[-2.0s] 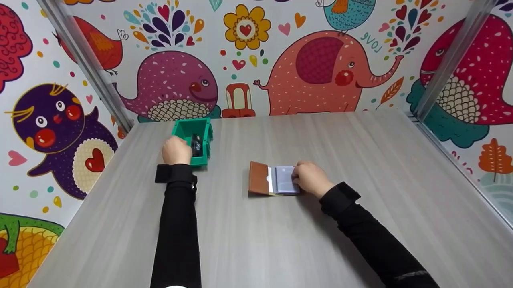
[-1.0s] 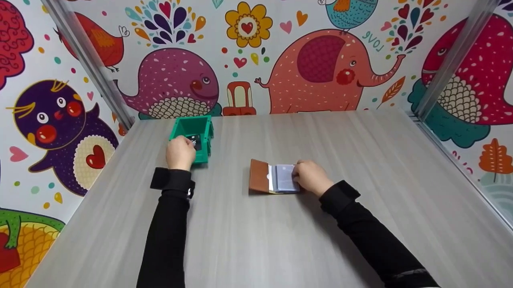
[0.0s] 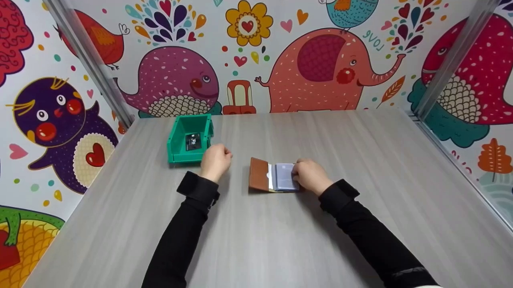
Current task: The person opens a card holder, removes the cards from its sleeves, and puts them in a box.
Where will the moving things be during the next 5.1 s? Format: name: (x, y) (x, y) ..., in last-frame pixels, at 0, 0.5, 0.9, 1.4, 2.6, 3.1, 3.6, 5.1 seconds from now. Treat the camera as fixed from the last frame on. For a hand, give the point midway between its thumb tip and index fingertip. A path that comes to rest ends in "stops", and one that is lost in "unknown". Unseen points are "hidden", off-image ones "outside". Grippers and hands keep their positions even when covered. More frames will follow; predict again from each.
left hand: (230, 158) (245, 167) (253, 175) (251, 182) stops
right hand: (295, 181) (295, 182) (295, 182) (294, 181) (293, 174) (294, 170) (294, 173) (288, 182)

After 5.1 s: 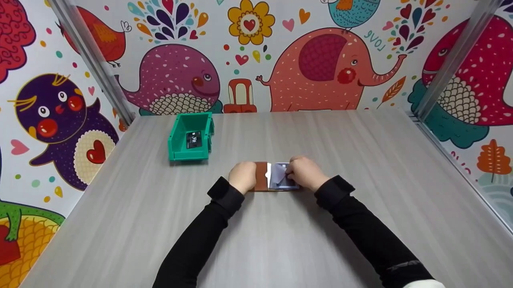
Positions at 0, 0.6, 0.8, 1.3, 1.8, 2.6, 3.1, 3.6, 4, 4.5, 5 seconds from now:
left hand: (251, 180) (251, 180) (250, 180) (255, 178) (266, 178) (272, 184) (269, 182) (269, 181) (268, 181) (266, 181) (263, 178)

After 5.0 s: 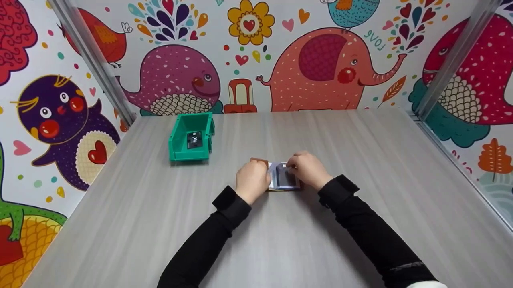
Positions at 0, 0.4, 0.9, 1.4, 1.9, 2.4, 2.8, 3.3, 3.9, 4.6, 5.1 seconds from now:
left hand: (264, 178) (256, 180) (252, 182) (251, 183) (252, 183) (251, 184) (251, 184) (251, 183) (254, 180) (270, 180) (271, 180)

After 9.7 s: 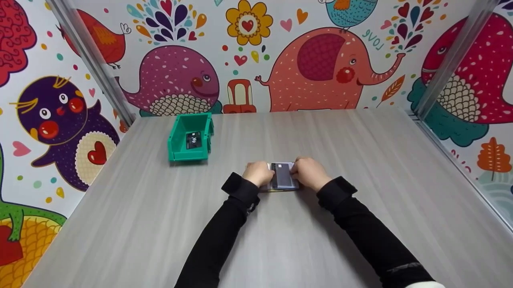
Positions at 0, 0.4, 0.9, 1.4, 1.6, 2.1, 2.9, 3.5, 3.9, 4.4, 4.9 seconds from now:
dark gray chip card: (281, 175) (280, 175) (280, 175) (276, 175) (274, 175) (267, 175) (256, 171) (227, 155) (213, 149) (196, 140) (187, 136)
left hand: (269, 176) (271, 177) (270, 176) (266, 175) (263, 175) (258, 175) (246, 175) (218, 162) (205, 155) (188, 147) (179, 144)

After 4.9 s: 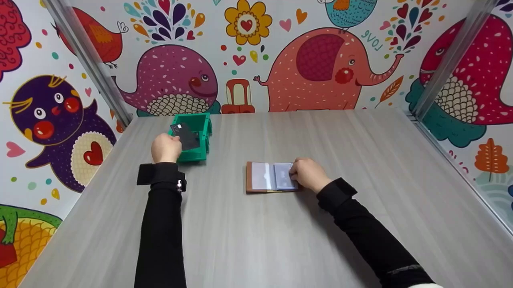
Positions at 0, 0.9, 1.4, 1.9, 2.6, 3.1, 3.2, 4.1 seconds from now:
left hand: (177, 144) (180, 142) (182, 145) (195, 146) (217, 153) (231, 158) (234, 161) (252, 179)

